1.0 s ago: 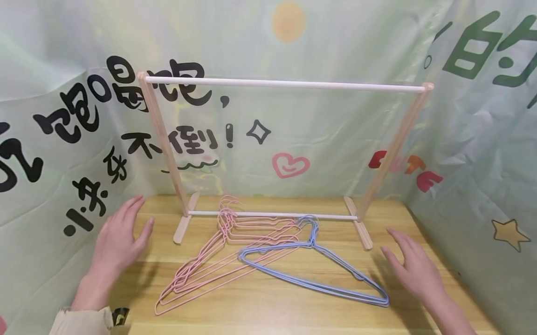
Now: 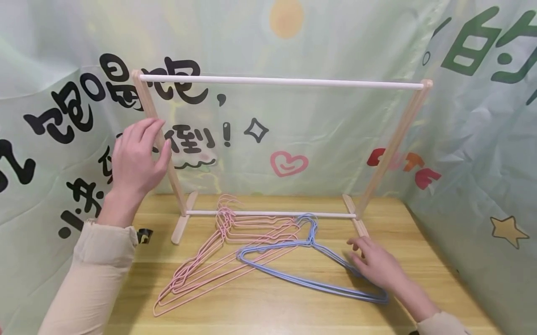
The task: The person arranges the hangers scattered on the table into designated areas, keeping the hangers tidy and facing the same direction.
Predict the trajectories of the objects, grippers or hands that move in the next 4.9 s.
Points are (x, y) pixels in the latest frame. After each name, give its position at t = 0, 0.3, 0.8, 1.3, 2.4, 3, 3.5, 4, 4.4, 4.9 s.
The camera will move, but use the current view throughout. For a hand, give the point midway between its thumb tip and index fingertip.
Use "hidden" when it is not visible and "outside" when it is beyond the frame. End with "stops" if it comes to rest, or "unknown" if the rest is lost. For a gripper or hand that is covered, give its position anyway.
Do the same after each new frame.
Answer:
blue wire hanger: (311, 267) (311, 267) (311, 267) (312, 266) (311, 264) (313, 259) (317, 258) (326, 254) (322, 257) (306, 262)
left hand: (168, 129) (170, 95) (183, 75) (183, 77) stops
right hand: (354, 250) (352, 259) (352, 264) (351, 265) (355, 256) (358, 253) (361, 249) (373, 246) (365, 252) (352, 256)

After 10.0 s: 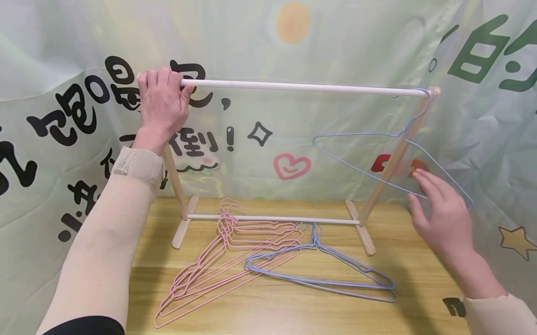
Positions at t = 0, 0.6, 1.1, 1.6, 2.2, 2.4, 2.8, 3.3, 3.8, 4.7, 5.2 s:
blue wire hanger: (318, 265) (318, 265) (318, 265) (318, 265) (318, 266) (318, 266) (319, 267) (319, 265) (325, 248) (363, 199) (381, 169)
right hand: (419, 184) (364, 227) (349, 246) (345, 255) (342, 269) (343, 269) (344, 271) (345, 270) (353, 255) (390, 211) (409, 182)

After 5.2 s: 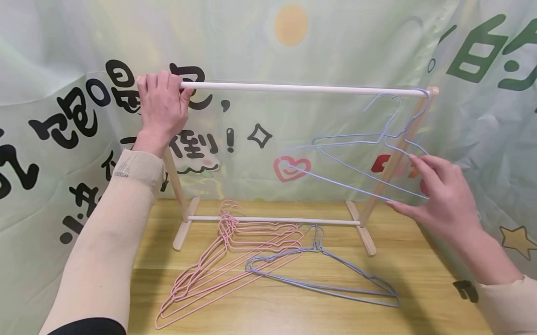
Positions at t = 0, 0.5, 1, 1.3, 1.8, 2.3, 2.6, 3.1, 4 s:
blue wire hanger: (380, 169) (396, 151) (399, 151) (398, 152) (394, 158) (391, 163) (390, 163) stops
right hand: (408, 182) (423, 161) (425, 158) (424, 159) (421, 164) (417, 170) (416, 170) (415, 168) (409, 176)

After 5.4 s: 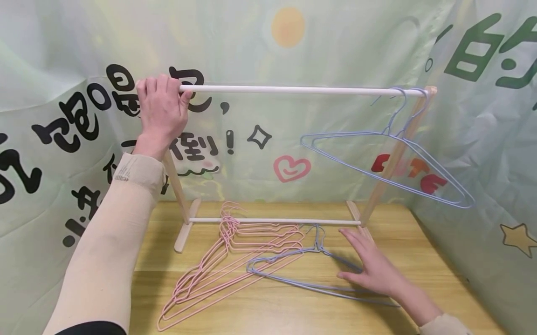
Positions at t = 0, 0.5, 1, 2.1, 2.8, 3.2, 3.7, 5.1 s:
pair of blue wire hangers: (321, 271) (321, 271) (322, 270) (319, 273) (317, 270) (323, 255) (342, 230) (388, 157)
right hand: (345, 253) (341, 267) (342, 275) (347, 281) (348, 275) (353, 263) (372, 240) (419, 170)

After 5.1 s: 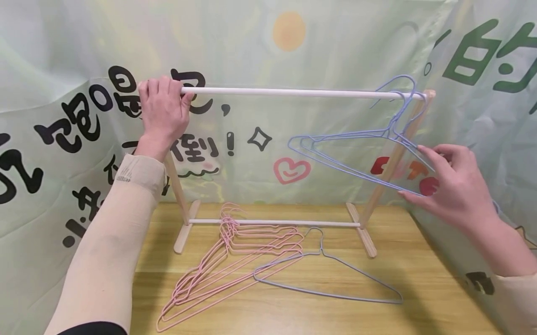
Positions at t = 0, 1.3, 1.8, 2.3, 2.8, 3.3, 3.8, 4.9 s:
pair of blue wire hangers: (387, 159) (382, 165) (381, 165) (381, 165) (381, 165) (375, 159) stops
right hand: (418, 172) (410, 178) (408, 177) (406, 178) (407, 179) (401, 187) (376, 217) (349, 274)

